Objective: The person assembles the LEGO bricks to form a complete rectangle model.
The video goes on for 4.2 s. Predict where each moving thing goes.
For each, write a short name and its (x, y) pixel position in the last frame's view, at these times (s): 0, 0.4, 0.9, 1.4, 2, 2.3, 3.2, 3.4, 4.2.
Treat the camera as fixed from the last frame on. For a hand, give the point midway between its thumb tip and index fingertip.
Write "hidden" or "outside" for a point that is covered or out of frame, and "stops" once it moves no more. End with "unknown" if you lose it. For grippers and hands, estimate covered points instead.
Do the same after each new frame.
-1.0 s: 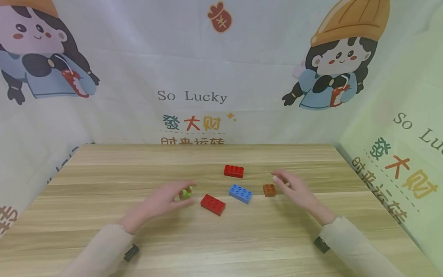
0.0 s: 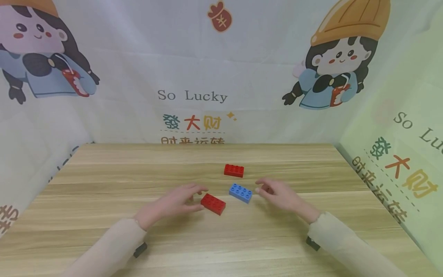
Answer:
left hand: (202, 194) (203, 195) (206, 195) (207, 194) (208, 198) (208, 198) (211, 196) stops
right hand: (248, 183) (244, 186) (241, 190) (240, 191) stops

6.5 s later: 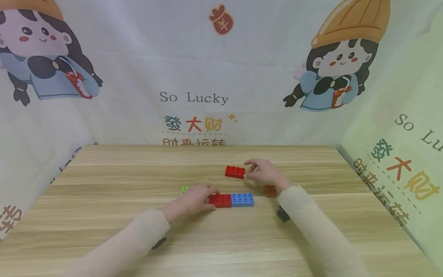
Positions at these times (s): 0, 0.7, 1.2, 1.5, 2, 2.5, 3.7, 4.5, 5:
long red brick: (235, 172) (235, 172) (235, 172) (235, 172) (236, 173) (239, 173) (245, 181) (240, 191) (236, 193)
right hand: (238, 168) (234, 168) (232, 169) (231, 169) (232, 170) (234, 169) (240, 179) (236, 187) (232, 190)

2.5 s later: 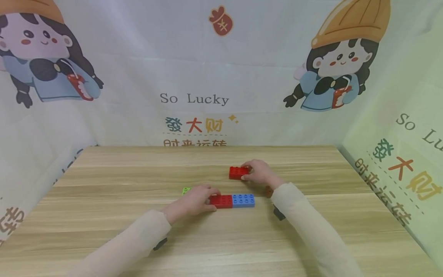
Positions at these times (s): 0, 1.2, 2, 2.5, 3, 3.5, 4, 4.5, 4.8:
long red brick: (239, 173) (245, 182) (241, 191) (236, 194) (234, 196) stops
left hand: (214, 197) (214, 197) (214, 198) (214, 198) (214, 198) (214, 197) (216, 195) (222, 192) (222, 193)
right hand: (235, 170) (241, 179) (237, 188) (233, 191) stops

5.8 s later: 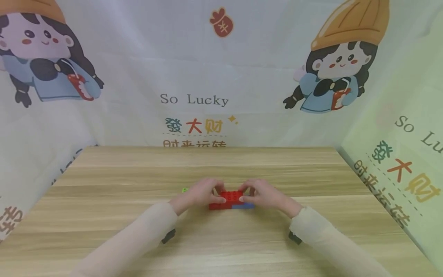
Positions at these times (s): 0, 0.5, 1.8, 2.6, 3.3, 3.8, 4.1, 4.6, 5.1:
right hand: (233, 191) (233, 192) (246, 185) (259, 182) (266, 182) (265, 185) (264, 186) stops

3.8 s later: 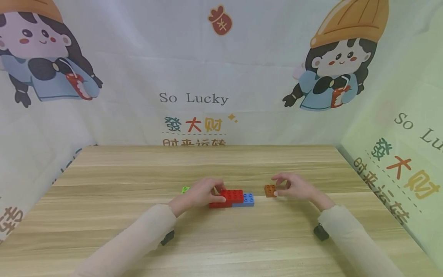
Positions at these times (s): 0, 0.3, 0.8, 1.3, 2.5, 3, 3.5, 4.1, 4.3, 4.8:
small brown brick: (270, 191) (270, 191) (270, 190) (271, 191) (270, 191) (267, 194) (263, 194) (257, 193) (255, 194) (250, 196)
right hand: (264, 183) (264, 184) (262, 186) (262, 187) (262, 187) (259, 189) (254, 190) (249, 189) (247, 190) (243, 191)

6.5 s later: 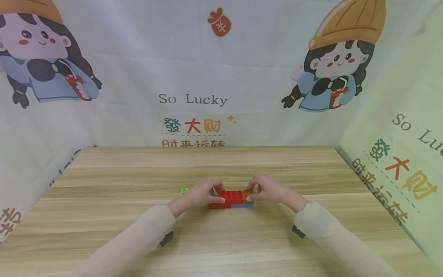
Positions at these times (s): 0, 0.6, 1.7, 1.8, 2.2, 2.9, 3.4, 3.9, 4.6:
left hand: (219, 193) (220, 193) (219, 192) (219, 192) (219, 192) (212, 189) (199, 184) (191, 183) (191, 186)

